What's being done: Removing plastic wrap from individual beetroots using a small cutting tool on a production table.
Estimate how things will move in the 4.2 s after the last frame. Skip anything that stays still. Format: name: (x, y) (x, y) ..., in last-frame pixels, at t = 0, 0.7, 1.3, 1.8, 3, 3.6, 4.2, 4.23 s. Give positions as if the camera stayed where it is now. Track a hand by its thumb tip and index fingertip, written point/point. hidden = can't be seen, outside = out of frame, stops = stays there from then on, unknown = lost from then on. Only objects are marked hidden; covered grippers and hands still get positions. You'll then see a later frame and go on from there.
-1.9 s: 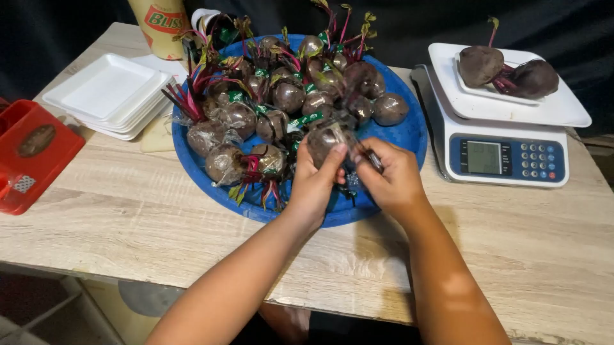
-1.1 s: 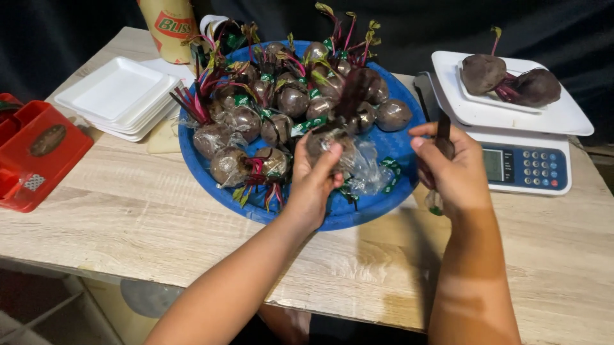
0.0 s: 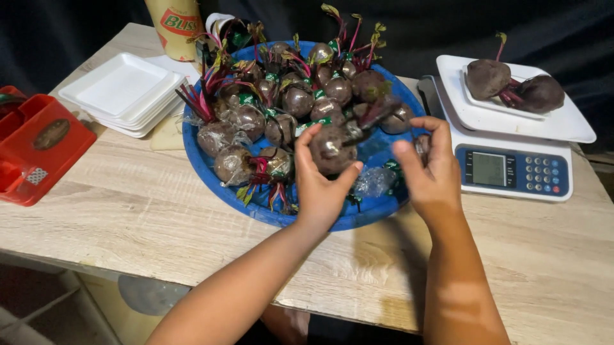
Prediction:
plastic-wrapped beetroot with stems: (332, 149) (338, 152) (325, 148) (341, 159) (342, 149) (343, 153) stops
small knife with green-tipped handle: (422, 149) (368, 148) (383, 146) (391, 145) (428, 141) (387, 151) (398, 142) (398, 143)
left hand: (362, 163)/(320, 126) (359, 168)/(324, 125) (347, 148)/(308, 131) (331, 139)/(337, 153) (354, 154)/(339, 144) (343, 146)/(335, 147) stops
right hand: (405, 145)/(415, 126) (373, 162)/(369, 132) (385, 154)/(373, 129) (399, 149)/(390, 128) (416, 145)/(421, 118) (384, 155)/(389, 150) (406, 141)/(403, 141) (405, 141)/(403, 141)

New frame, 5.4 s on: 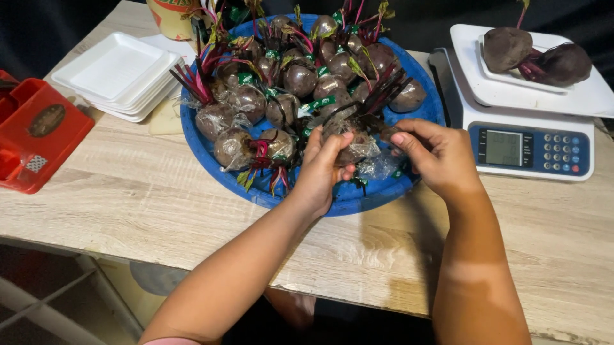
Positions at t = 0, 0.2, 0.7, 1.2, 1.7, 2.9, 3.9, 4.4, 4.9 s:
plastic-wrapped beetroot with stems: (348, 141) (347, 141) (341, 133) (339, 134) (344, 137) (347, 144) (344, 141) (345, 134) (338, 134)
small knife with green-tipped handle: (391, 135) (391, 136) (400, 125) (388, 138) stops
left hand: (350, 134)/(341, 127) (352, 136)/(341, 128) (346, 130)/(329, 123) (341, 125)/(331, 124) (337, 126)/(334, 130) (345, 129)/(339, 135) (338, 124)/(329, 133) (354, 132)/(337, 129) (359, 138)/(323, 118)
right hand: (396, 133)/(394, 126) (396, 136)/(390, 133) (405, 126)/(401, 124) (380, 144)/(386, 132) (372, 141)/(379, 133) (371, 139)/(378, 131) (379, 139)/(379, 130) (383, 140)/(386, 129) (378, 139)/(380, 131)

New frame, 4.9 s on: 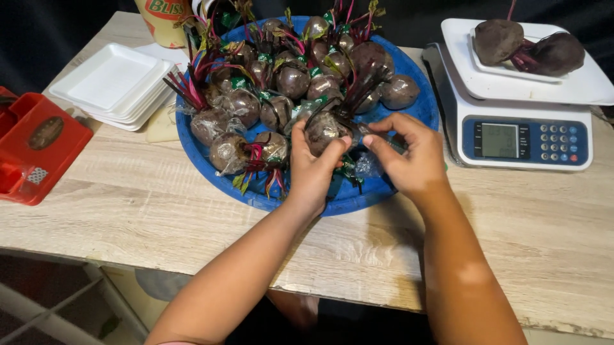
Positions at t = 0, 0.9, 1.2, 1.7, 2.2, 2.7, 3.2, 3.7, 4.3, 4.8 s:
small knife with green-tipped handle: (376, 133) (386, 137) (390, 138) (381, 129) (437, 109) (412, 122) (390, 128) (385, 138) hidden hidden
left hand: (349, 137)/(314, 119) (350, 141)/(332, 129) (358, 143)/(318, 121) (356, 143)/(329, 133) (345, 136)/(326, 133) (346, 134)/(327, 134) (323, 120)/(329, 135) (324, 118)/(334, 130) (346, 138)/(334, 135) (341, 140)/(326, 141)
right hand: (369, 138)/(370, 129) (373, 138)/(373, 130) (374, 138)/(374, 130) (374, 135)/(381, 123) (429, 109)/(438, 104) (398, 119)/(400, 115) (381, 134)/(384, 120) (382, 146)/(379, 132) outside unknown

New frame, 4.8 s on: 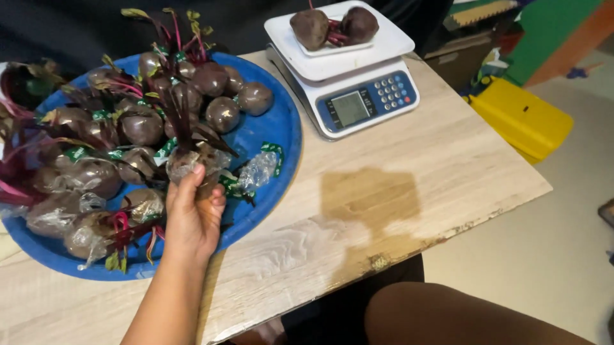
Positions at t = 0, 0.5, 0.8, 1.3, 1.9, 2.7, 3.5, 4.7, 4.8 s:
plastic-wrapped beetroot with stems: (194, 166) (194, 164) (194, 169) (198, 165) (203, 172) (213, 169) (212, 171) (211, 172) (208, 173)
small knife with green-tipped handle: hidden hidden hidden (250, 143) (244, 154) (259, 136) (249, 139) (237, 149) (238, 149)
left hand: (202, 165)/(191, 171) (203, 164)/(192, 169) (208, 162)/(194, 162) (210, 163)/(197, 158) (212, 165)/(201, 161) (207, 165)/(206, 167) (204, 162)/(205, 168) (201, 160)/(204, 161) (206, 161)/(204, 160)

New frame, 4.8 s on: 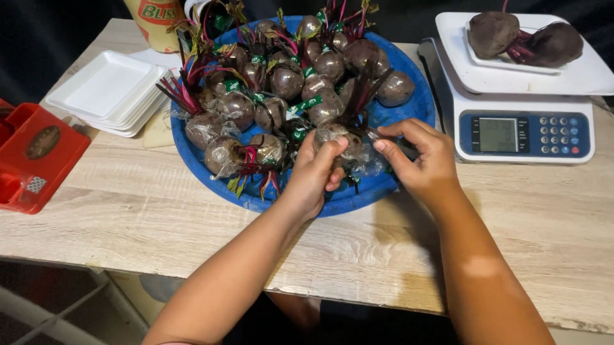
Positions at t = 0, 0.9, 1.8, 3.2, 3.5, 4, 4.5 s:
small knife with green-tipped handle: (378, 137) (397, 120) (391, 124) (377, 134) (381, 129) (385, 129) (391, 123)
left hand: (344, 137)/(337, 134) (338, 127)/(337, 143) (345, 141)/(327, 127) (310, 114)/(333, 135) (316, 116)/(336, 136) (338, 130)/(330, 138) (337, 129)/(332, 135)
right hand: (377, 140)/(379, 135) (394, 128)/(400, 118) (397, 123)/(391, 125) (376, 137)/(377, 127) (380, 131)/(384, 123) (385, 132)/(389, 122) (393, 126)/(393, 119)

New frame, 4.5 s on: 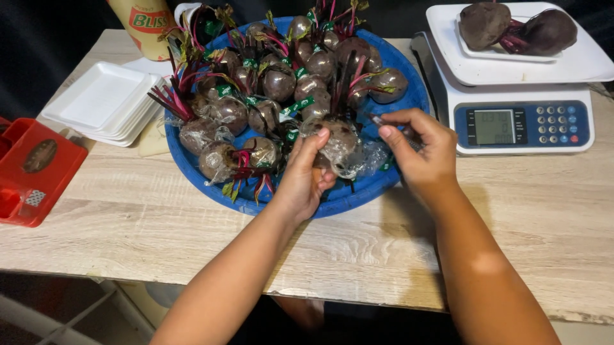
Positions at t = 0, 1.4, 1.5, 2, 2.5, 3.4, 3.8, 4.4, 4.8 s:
small knife with green-tipped handle: (382, 122) (376, 130) (369, 135) stops
left hand: (326, 130)/(323, 136) (322, 129)/(314, 139) (323, 130)/(315, 139) (328, 133)/(321, 139) (331, 136)/(329, 138) (337, 141)/(328, 138) (331, 137)/(339, 149) (332, 134)/(326, 135) (341, 143)/(326, 136)
right hand: (384, 125)/(383, 117) (378, 132)/(376, 125) (370, 138)/(368, 131) (370, 136)/(369, 130) stops

